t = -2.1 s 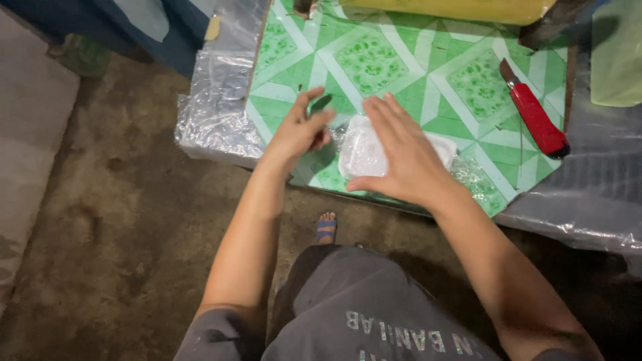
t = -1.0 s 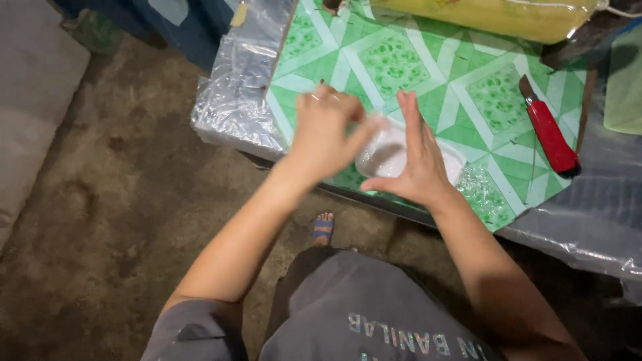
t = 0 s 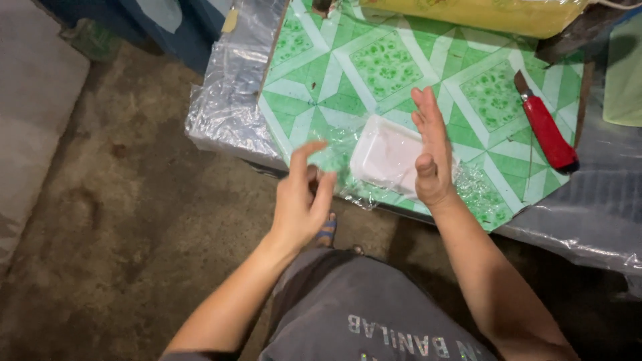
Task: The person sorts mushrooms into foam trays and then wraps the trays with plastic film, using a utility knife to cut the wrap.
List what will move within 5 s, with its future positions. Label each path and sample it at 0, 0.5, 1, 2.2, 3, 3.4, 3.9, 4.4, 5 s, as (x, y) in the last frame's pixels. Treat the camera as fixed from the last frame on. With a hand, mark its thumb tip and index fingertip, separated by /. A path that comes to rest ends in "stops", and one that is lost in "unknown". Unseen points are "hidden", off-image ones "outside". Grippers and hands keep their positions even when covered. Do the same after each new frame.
white foam tray of mushrooms: (399, 158) (396, 155) (399, 141) (395, 156) (395, 160) (393, 159) (406, 161) (453, 156) (440, 267)
clear plastic film sheet: (343, 165) (331, 165) (347, 120) (327, 157) (332, 140) (327, 140) (332, 140) (509, 93) (479, 201)
left hand: (337, 178)/(319, 147) (292, 149)/(285, 151) (348, 54)/(336, 77) (307, 187)/(312, 181) (291, 102)/(299, 109) (285, 113)/(291, 115) (298, 135)/(284, 114) (425, 144)/(429, 147) (463, 216)/(451, 217)
right hand: (428, 166)/(429, 89) (425, 166)/(424, 92) (417, 155)/(423, 92) (352, 217)/(337, 146) (397, 139)/(402, 150) (393, 132)/(415, 129) (548, 174)/(561, 168) (526, 228)/(512, 208) (493, 233)/(469, 215)

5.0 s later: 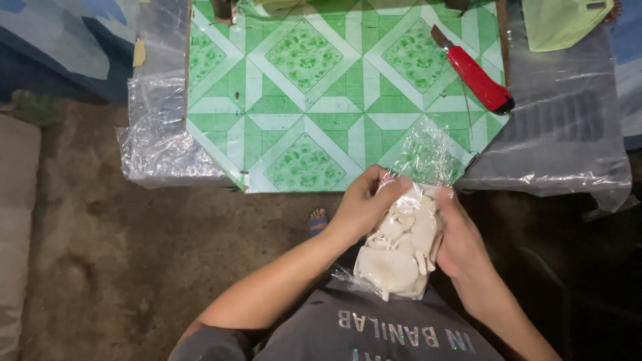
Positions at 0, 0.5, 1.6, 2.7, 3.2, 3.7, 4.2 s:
white foam tray of mushrooms: (401, 241) (395, 243) (403, 265) (426, 193) (420, 174) (422, 219) (425, 193)
clear plastic film sheet: (421, 165) (408, 188) (420, 196) (409, 195) (388, 138) (428, 170) (413, 105)
left hand: (405, 185)/(398, 189) (399, 200)/(388, 160) (411, 169)/(414, 174) (377, 164)/(362, 129) (359, 135)/(364, 162) (416, 154)/(405, 164) (369, 28)/(367, 41)
right hand: (443, 193)/(421, 180) (422, 213)/(415, 184) (432, 179)/(430, 168) (491, 167)/(472, 164) (506, 152)/(460, 145) (416, 232)/(401, 193) (423, 205)/(429, 168)

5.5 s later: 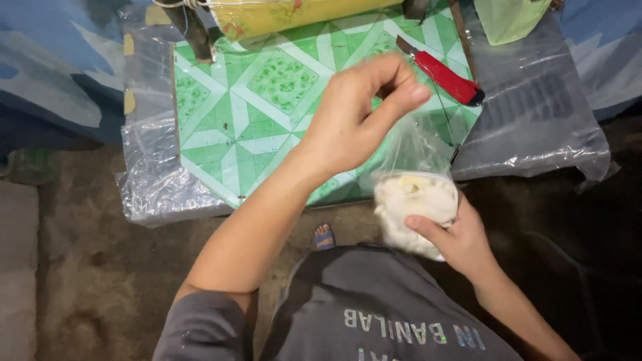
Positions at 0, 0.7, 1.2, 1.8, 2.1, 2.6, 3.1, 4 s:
white foam tray of mushrooms: (416, 213) (393, 223) (394, 226) (420, 236) (461, 254) (524, 278) (586, 258) outside
clear plastic film sheet: (413, 145) (435, 149) (418, 151) (426, 218) (465, 242) (526, 272) (586, 258) outside
left hand: (427, 88)/(406, 107) (407, 143)/(397, 172) (404, 147)/(403, 126) (421, 173)/(421, 195) (462, 182)/(448, 206) (496, 229)/(497, 239) (596, 242)/(593, 246) outside
right hand: (411, 220)/(424, 191) (428, 176)/(429, 172) (426, 166)/(441, 150) (486, 200)/(441, 201) (491, 229)/(477, 231) (587, 266)/(507, 246) (605, 338)/(550, 285) outside

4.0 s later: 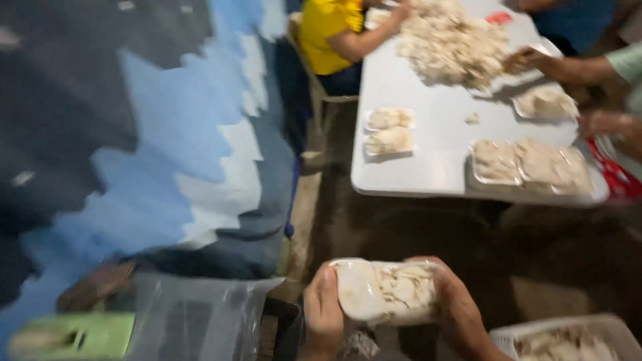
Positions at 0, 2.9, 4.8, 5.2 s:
white foam tray of mushrooms: (385, 291) (580, 174) (575, 159) (575, 155)
clear plastic film sheet: (385, 291) (580, 174) (575, 159) (575, 155)
right hand: (440, 272)/(407, 264) (614, 183)/(610, 182) (590, 169)/(565, 185) (571, 155)/(539, 166)

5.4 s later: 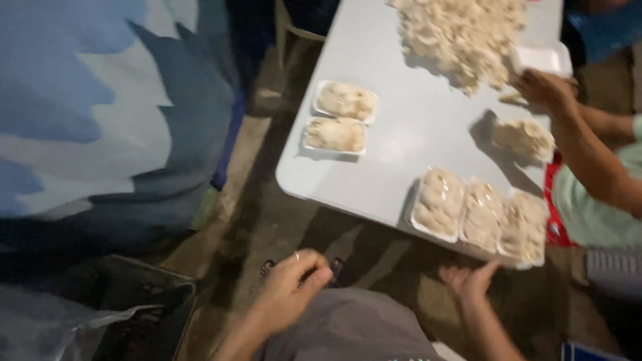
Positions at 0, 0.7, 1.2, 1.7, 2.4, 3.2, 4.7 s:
white foam tray of mushrooms: (335, 136) (335, 136) (323, 149) (311, 157) (181, 249) outside outside
left hand: (324, 283)/(319, 289) (249, 289)/(252, 286) (206, 314)/(208, 318) (243, 302)/(248, 303) outside outside outside
right hand: (496, 257)/(465, 245) (377, 139)/(378, 140) (351, 149)/(349, 146) (335, 164)/(334, 158) (230, 240)/(216, 227) outside outside

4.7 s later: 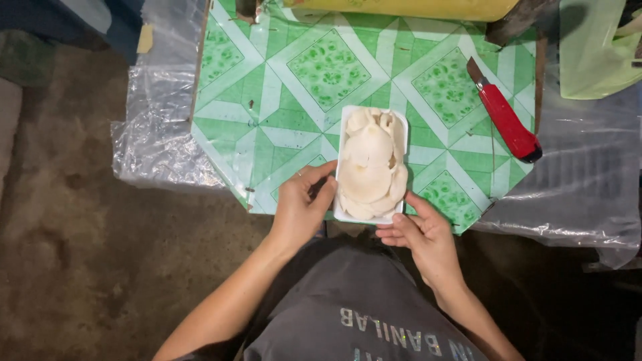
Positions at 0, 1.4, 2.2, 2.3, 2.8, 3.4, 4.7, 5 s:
red utility knife: (505, 116) (505, 116) (505, 116) (505, 116) (505, 116) (505, 116) (605, 114) (480, 2)
yellow roll of plastic film: (401, 7) (401, 7) outside outside (441, 42) outside stops
left hand: (332, 182)/(334, 163) outside outside (287, 16)/(281, 3) outside/(234, 348) (293, 215)/(295, 214) (407, 176)/(411, 127) (420, 191)/(408, 126)
right hand: (398, 216)/(404, 190) (502, 4)/(431, 12) (558, 2)/outside (578, 34)/(570, 27) outside (438, 226)/(436, 230) (602, 131)/(592, 133) (477, 26)/outside

